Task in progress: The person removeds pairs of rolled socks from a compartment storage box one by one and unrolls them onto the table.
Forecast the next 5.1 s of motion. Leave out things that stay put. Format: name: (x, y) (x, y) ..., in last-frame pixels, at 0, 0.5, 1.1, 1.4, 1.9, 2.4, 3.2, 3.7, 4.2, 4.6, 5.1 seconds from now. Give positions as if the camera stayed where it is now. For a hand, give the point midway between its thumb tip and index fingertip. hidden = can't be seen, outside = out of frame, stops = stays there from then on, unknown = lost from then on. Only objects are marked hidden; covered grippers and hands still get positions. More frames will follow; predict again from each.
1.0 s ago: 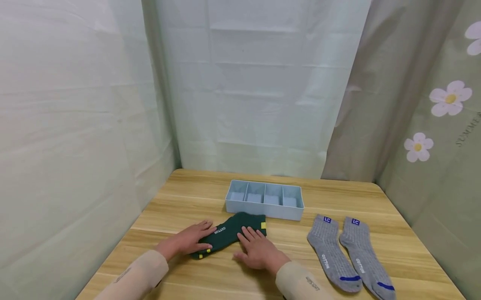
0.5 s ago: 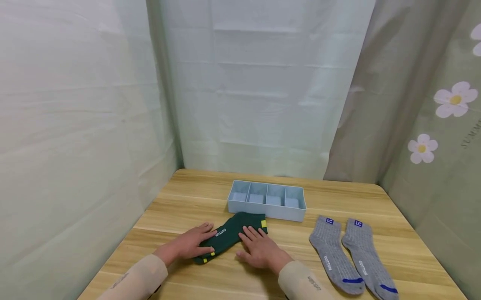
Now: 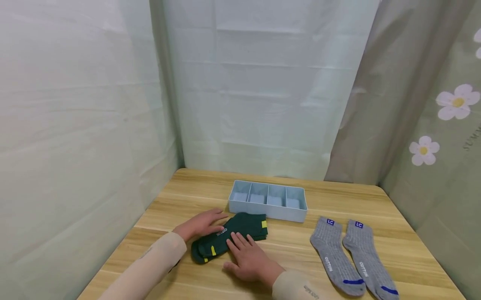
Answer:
dark green sock with yellow marks: (232, 231) (232, 231) (224, 235) (223, 237) (221, 238) (221, 234) (219, 227) (218, 227) (217, 224) stops
dark green sock with yellow marks: (231, 237) (230, 238) (224, 244) (223, 245) (221, 246) (221, 241) (219, 233) stops
left hand: (217, 223) (220, 229) (208, 235) (211, 228) (212, 227) (201, 227) (206, 215) (208, 209) (188, 206) (188, 213) (191, 214)
right hand: (217, 253) (216, 258) (220, 254) (216, 255) (210, 262) (222, 254) (218, 252) (214, 249) (226, 240) (226, 243) (226, 246)

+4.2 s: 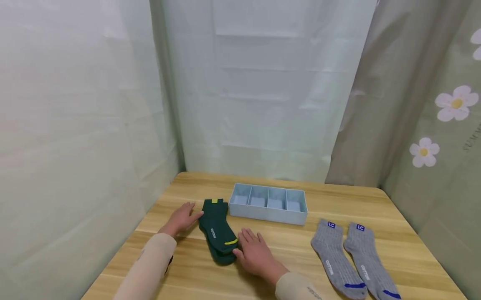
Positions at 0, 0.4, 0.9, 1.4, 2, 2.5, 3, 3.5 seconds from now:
dark green sock with yellow marks: (217, 227) (217, 227) (216, 226) (211, 224) (196, 222) (194, 222) (190, 229) (188, 232)
left hand: (189, 209) (189, 216) (192, 217) (185, 215) (170, 213) (192, 224) (184, 235) (191, 236)
right hand: (227, 243) (226, 246) (226, 249) (222, 251) stops

